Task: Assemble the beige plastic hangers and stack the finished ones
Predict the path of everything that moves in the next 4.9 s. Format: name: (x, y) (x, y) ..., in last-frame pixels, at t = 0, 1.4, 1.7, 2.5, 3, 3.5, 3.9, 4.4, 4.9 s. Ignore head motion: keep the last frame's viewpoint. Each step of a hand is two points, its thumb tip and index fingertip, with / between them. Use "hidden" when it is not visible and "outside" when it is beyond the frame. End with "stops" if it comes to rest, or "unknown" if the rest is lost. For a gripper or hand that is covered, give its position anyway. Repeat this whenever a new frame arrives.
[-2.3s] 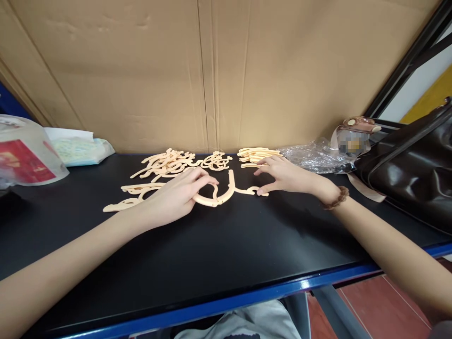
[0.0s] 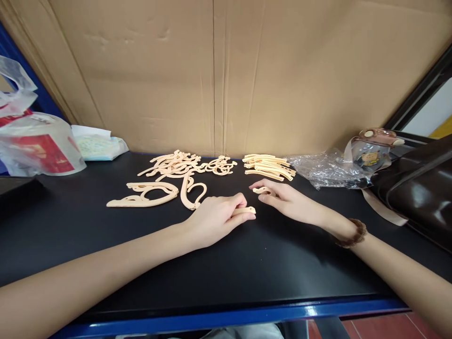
beige folding hanger: (206, 209) (207, 206) (204, 208) (206, 205) (207, 205) (207, 206) (206, 206) (206, 205) (224, 198)
beige notched hanger end piece: (261, 190) (259, 209) (258, 212) (264, 204) (265, 204) (266, 205) (266, 203) (266, 196) (259, 209)
left hand: (255, 212)/(240, 215) (254, 211)/(240, 214) (254, 213)/(241, 216) (249, 210)/(249, 206) (249, 210)/(253, 201) (251, 210)/(253, 202) (250, 210)/(252, 203) (250, 212)/(247, 209) (251, 219)/(264, 217)
right hand: (259, 196)/(249, 191) (255, 219)/(261, 220) (253, 221)/(259, 222) (261, 195)/(263, 208) (261, 193)/(279, 203) (261, 194)/(282, 200) (262, 191)/(279, 199) (259, 208)/(262, 194) (258, 202)/(255, 200)

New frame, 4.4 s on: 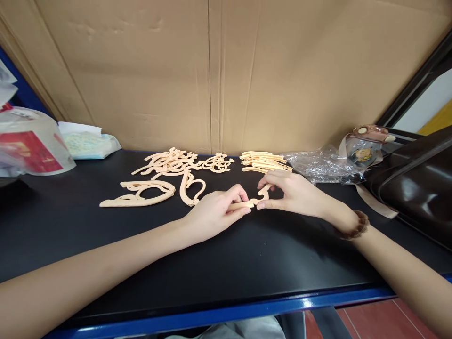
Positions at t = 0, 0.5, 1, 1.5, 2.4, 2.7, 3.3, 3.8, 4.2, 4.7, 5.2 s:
beige folding hanger: (203, 202) (222, 196) (237, 217) (250, 221) (238, 197) (238, 195) (240, 195) (241, 185) (245, 186) (246, 179) (248, 177)
beige notched hanger end piece: (264, 193) (257, 206) (256, 201) (261, 207) hidden hidden hidden hidden hidden hidden hidden
left hand: (248, 209)/(245, 206) (249, 216)/(262, 214) (208, 167)/(216, 173) (212, 170)/(220, 176) (210, 170)/(219, 176) (214, 172)/(221, 178) (243, 210)/(237, 184) (238, 201)/(237, 170) (242, 201)/(243, 165) (229, 188)/(236, 160) (227, 184)/(234, 161)
right hand: (257, 205)/(260, 191) (256, 199)/(253, 197) (268, 198)/(247, 202) (262, 186)/(256, 187) (269, 202)/(248, 193) (256, 208)/(244, 183) (254, 206)/(246, 178) (258, 187)/(254, 162) (255, 188)/(255, 191) (258, 188)/(258, 184) (259, 185)/(260, 180)

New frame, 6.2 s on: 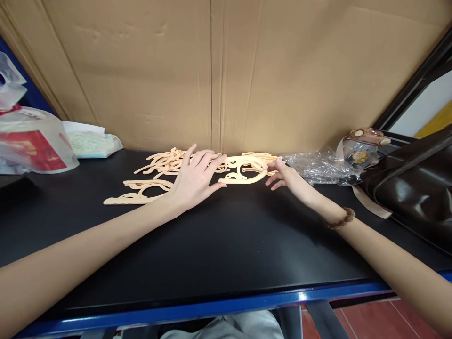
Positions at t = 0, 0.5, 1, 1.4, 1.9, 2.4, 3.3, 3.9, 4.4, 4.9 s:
beige folding hanger: (244, 170) (193, 143) (137, 175) (143, 187) stops
left hand: (225, 180)/(226, 156) (173, 161)/(171, 131) (112, 186)/(125, 175) (122, 190)/(133, 178) (124, 190)/(131, 178) unknown
right hand: (276, 158)/(262, 169) (271, 164)/(259, 177) (263, 174)/(255, 182) (262, 175)/(254, 183) (261, 177)/(255, 184) (260, 177)/(256, 185) (260, 179)/(255, 184) stops

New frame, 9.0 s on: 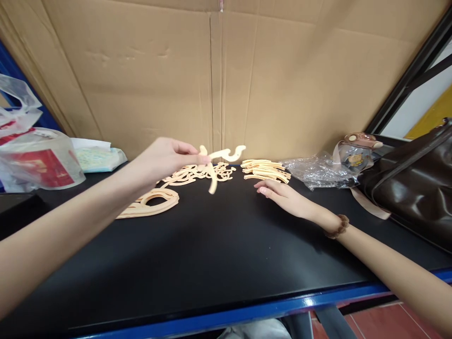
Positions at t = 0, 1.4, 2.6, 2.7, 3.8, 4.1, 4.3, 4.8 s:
beige notched hanger end piece: hidden (255, 190) (248, 207) (248, 208) (248, 212) (245, 215) stops
beige hanger hook: hidden hidden hidden hidden (228, 164) (239, 206) (243, 220) (237, 219)
right hand: (261, 189)/(255, 190) (265, 177)/(267, 192) (258, 203)/(264, 209) (258, 204)/(263, 209) (254, 211)/(258, 210) (267, 178)/(270, 175) (262, 181)/(269, 181) (263, 182)/(267, 178)

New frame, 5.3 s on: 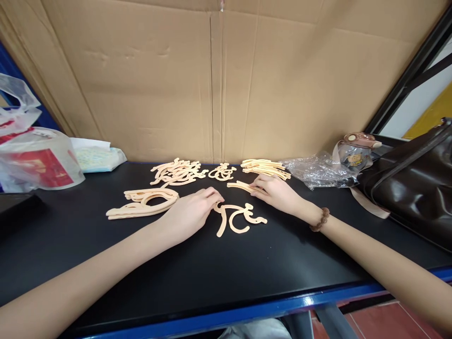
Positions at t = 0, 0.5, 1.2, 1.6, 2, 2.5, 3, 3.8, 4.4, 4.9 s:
beige notched hanger end piece: (222, 216) (221, 226) stops
beige hanger hook: (238, 218) (238, 218) (232, 203) (253, 163) (260, 166) (254, 174) (256, 177) (247, 192) (242, 199) (240, 200)
beige curved hanger arm: (241, 186) (233, 197) (224, 199) (233, 185) (230, 190) (187, 193) (210, 214) (208, 216) (210, 213) (211, 213)
beige curved hanger arm: (247, 188) (241, 200) (245, 207) (247, 200) stops
left hand: (214, 203)/(222, 204) (219, 205)/(224, 206) (216, 197)/(214, 201) (211, 186)/(210, 196) (211, 174)/(210, 192) (196, 154)/(191, 179) (233, 222)/(228, 227) (235, 220)/(229, 218) (246, 228)/(227, 227) (244, 222)/(228, 225)
right hand: (251, 190)/(251, 191) (246, 203)/(238, 204) (245, 199)/(244, 201) (258, 174)/(255, 180) (260, 177)/(259, 177) (255, 178)/(253, 183) (255, 183)/(255, 183) (247, 205)/(248, 192) (243, 210)/(240, 198) (241, 212)/(239, 200)

